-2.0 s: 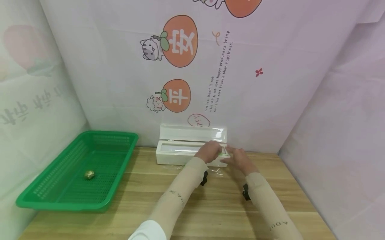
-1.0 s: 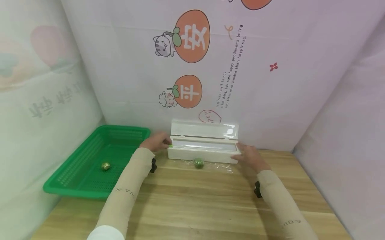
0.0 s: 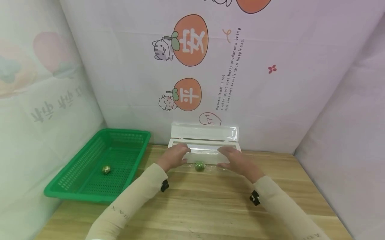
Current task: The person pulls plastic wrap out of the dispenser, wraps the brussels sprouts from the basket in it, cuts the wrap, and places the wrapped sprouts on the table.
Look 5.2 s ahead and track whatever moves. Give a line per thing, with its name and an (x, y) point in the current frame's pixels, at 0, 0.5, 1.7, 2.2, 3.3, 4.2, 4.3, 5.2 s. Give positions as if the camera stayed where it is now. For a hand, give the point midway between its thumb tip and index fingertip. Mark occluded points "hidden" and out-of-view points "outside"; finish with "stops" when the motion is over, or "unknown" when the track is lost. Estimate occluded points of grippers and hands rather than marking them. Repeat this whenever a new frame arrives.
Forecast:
green brussels sprout: (200, 166) (199, 167) (200, 171) (200, 176) (200, 181) (201, 178) stops
clear plastic wrap sheet: (208, 168) (201, 165) (201, 163) (200, 172) (196, 181) (198, 181) (198, 180) (197, 178)
left hand: (193, 157) (200, 166) (204, 172) (203, 178) (204, 184) (204, 177) (204, 177) (203, 179)
right hand: (222, 158) (206, 169) (203, 171) (203, 177) (205, 184) (203, 180) stops

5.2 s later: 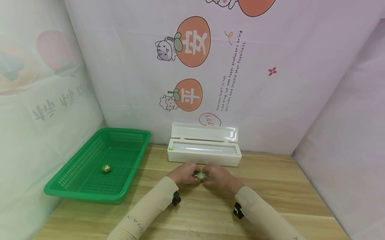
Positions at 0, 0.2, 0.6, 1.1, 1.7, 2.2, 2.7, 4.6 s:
green brussels sprout: (201, 175) (201, 175) (201, 175) (198, 174) (193, 172) (188, 174) (187, 172) (214, 178)
clear plastic wrap sheet: (201, 175) (201, 175) (201, 175) (208, 174) (207, 173) (203, 174) (204, 171) (215, 177)
left hand: (203, 179) (203, 179) (204, 178) (202, 177) (198, 173) (193, 174) (191, 173) (220, 178)
right hand: (206, 180) (205, 180) (206, 179) (224, 167) (230, 169) (226, 173) (228, 168) unknown

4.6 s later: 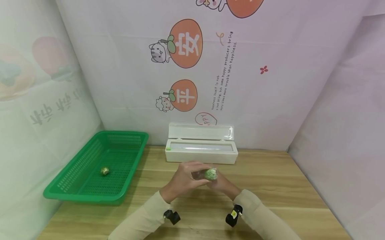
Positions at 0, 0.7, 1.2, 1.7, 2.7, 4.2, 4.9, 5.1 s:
green brussels sprout: (211, 175) (202, 172) (198, 174) (202, 179) (207, 180) (201, 172) (198, 172) (198, 171)
clear plastic wrap sheet: (211, 174) (203, 172) (196, 174) (196, 180) (204, 181) (203, 172) (202, 171) (201, 170)
left hand: (216, 175) (208, 173) (205, 174) (200, 184) (202, 183) (206, 174) (203, 173) (202, 172)

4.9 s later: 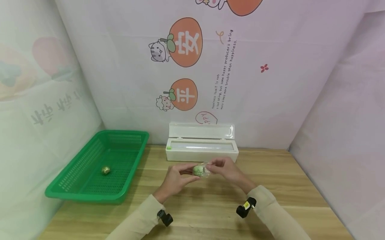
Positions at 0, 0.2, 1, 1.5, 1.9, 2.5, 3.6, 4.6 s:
green brussels sprout: (199, 171) (198, 170) (198, 168) (197, 168) (198, 172) (195, 174) (205, 176) (244, 177)
clear plastic wrap sheet: (202, 170) (201, 169) (200, 168) (198, 168) (198, 172) (196, 174) (205, 176) (244, 177)
left hand: (203, 172) (202, 171) (202, 169) (203, 169) (203, 172) (202, 175) (210, 177) (247, 178)
right hand: (211, 168) (210, 166) (207, 167) (207, 169) (208, 169) (202, 174) (213, 178) (250, 178)

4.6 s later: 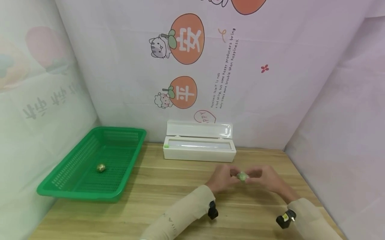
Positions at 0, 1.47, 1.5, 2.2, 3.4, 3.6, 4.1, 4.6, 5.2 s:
green brussels sprout: (242, 177) (256, 181) stops
clear plastic wrap sheet: (242, 177) (256, 181) stops
left hand: (245, 178) (257, 182) (255, 182) (210, 160) (179, 150) (179, 151) (180, 149) (180, 147) (179, 145)
right hand: (248, 178) (261, 183) (261, 183) (247, 164) (228, 154) (228, 153) (228, 152) (229, 150) (230, 147)

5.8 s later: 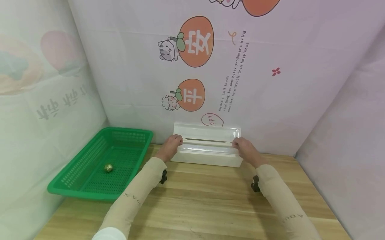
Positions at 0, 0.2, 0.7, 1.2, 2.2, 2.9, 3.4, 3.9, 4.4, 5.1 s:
clear plastic wrap sheet: (208, 145) (208, 145) (208, 142) (210, 137) (213, 147) (207, 180) stops
left hand: (186, 144) (185, 144) (183, 142) (184, 139) (181, 153) (180, 201) (182, 202) (184, 200) (182, 195) (153, 159)
right hand: (238, 146) (239, 146) (241, 143) (246, 138) (256, 151) (247, 207) (240, 209) (241, 207) (243, 202) (244, 203)

